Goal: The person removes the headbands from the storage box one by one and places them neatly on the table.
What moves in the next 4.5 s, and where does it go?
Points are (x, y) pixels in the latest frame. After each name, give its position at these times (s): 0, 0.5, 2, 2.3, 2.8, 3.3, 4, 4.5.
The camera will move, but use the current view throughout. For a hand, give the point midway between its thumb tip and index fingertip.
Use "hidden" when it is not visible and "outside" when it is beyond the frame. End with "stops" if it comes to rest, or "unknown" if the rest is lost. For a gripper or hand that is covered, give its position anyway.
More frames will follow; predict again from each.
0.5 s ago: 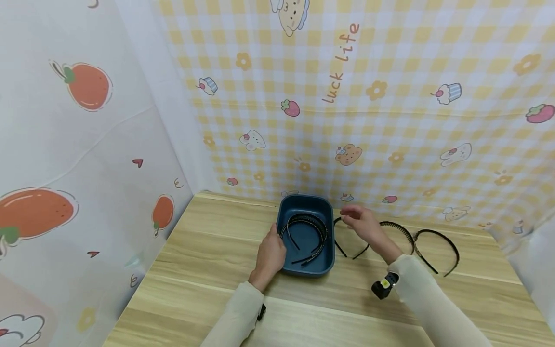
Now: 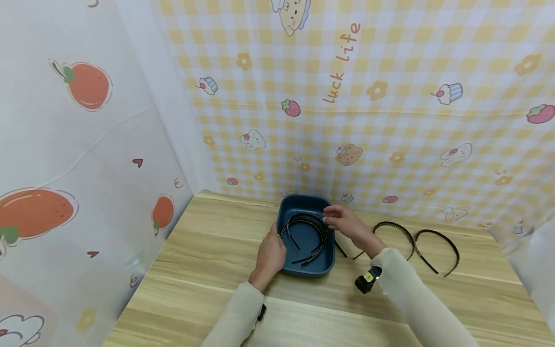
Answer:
black toothed headband: (306, 237) (306, 237) (304, 246) (303, 246) (303, 247) (305, 243) (309, 237) (321, 240)
right hand: (321, 215) (309, 216) (301, 228) (302, 230) (305, 237) (314, 229) (326, 227) (339, 230)

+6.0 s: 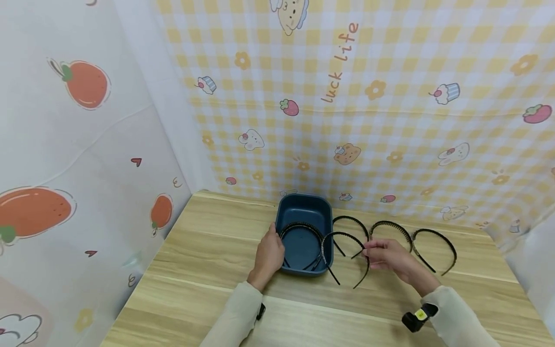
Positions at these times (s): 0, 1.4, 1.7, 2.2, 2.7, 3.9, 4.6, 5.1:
black toothed headband: (345, 256) (354, 283) (353, 288) stops
right hand: (364, 251) (373, 277) (372, 281) (371, 282) (372, 281) (331, 233) (310, 226) (306, 222)

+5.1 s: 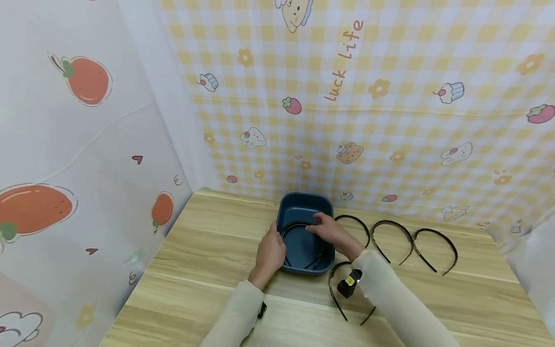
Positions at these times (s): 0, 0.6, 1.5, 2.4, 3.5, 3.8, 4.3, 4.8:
dark toothed headband: (303, 243) (303, 243) (301, 242) (300, 242) (306, 239) (311, 240) (319, 244) (333, 247)
right hand: (308, 221) (305, 221) (307, 223) (309, 227) (321, 225) (329, 227) (337, 229) (351, 236)

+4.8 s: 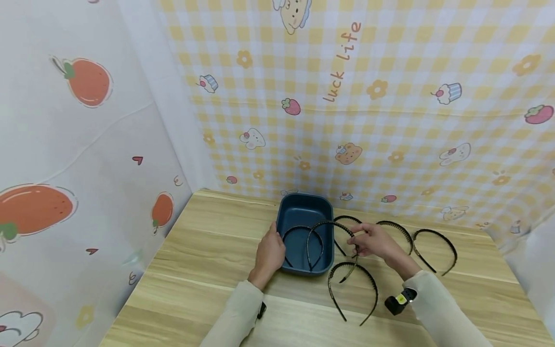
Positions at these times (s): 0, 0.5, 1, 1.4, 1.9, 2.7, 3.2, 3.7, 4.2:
dark toothed headband: (332, 248) (357, 258) (373, 267) (386, 275) (396, 286) (412, 297) (411, 300) stops
right hand: (350, 236) (375, 247) (392, 258) (404, 266) (414, 276) (428, 286) (428, 288) (427, 290) (420, 272)

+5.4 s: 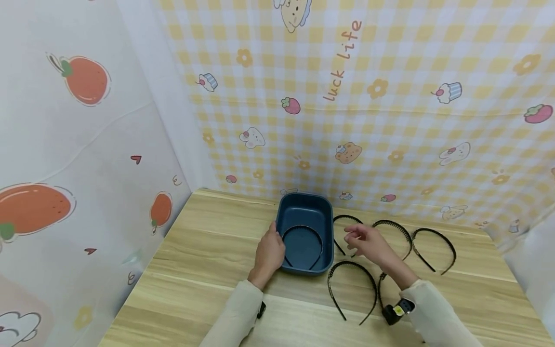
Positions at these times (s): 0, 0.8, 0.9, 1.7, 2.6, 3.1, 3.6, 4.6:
right hand: (343, 236) (316, 229) (315, 228) (304, 227) (306, 231) (305, 231) (304, 232) (319, 227)

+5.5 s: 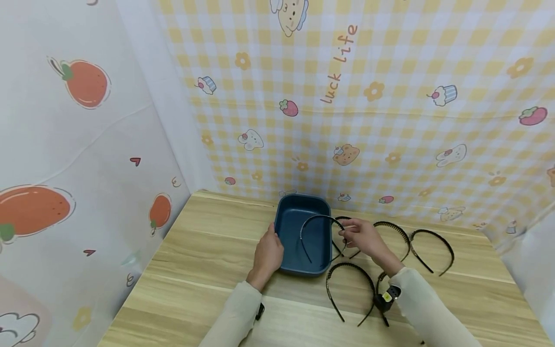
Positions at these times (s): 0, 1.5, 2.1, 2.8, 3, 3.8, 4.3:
thin black decorated headband: (323, 240) (374, 256) (405, 270) (427, 289) (435, 294) (456, 310) (458, 313)
right hand: (340, 229) (392, 249) (421, 264) (444, 278) (451, 284) (470, 298) (473, 302)

